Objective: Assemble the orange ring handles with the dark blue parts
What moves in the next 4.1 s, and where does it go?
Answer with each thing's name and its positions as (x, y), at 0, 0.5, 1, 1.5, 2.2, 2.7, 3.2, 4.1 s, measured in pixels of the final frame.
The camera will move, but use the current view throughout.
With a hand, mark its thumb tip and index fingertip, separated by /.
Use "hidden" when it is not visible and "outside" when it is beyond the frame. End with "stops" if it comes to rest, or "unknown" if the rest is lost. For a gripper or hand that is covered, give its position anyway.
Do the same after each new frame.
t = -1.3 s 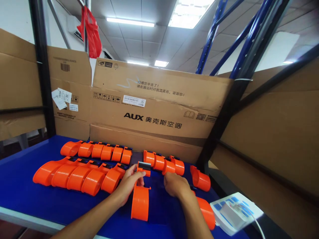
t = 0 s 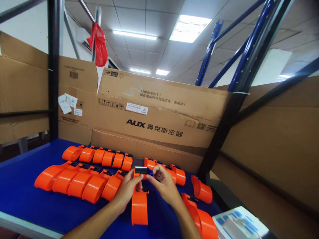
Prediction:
orange ring handle: (140, 200) (139, 200) (142, 208) (140, 203) (140, 201) (140, 199) (141, 198) (146, 187)
dark blue plastic part: (151, 173) (148, 176) (151, 178) (145, 173) (143, 172) (141, 171) (140, 171) (137, 169)
left hand: (144, 173)/(143, 174) (143, 173)/(143, 175) (150, 184)/(149, 169) (147, 175)/(149, 168) unknown
right hand: (148, 174)/(153, 175) (147, 179)/(151, 180) (153, 171)/(146, 165) (149, 171)/(147, 167) (158, 187)/(153, 184) (154, 166)/(149, 167) (150, 169)/(145, 167) (147, 173)/(145, 167)

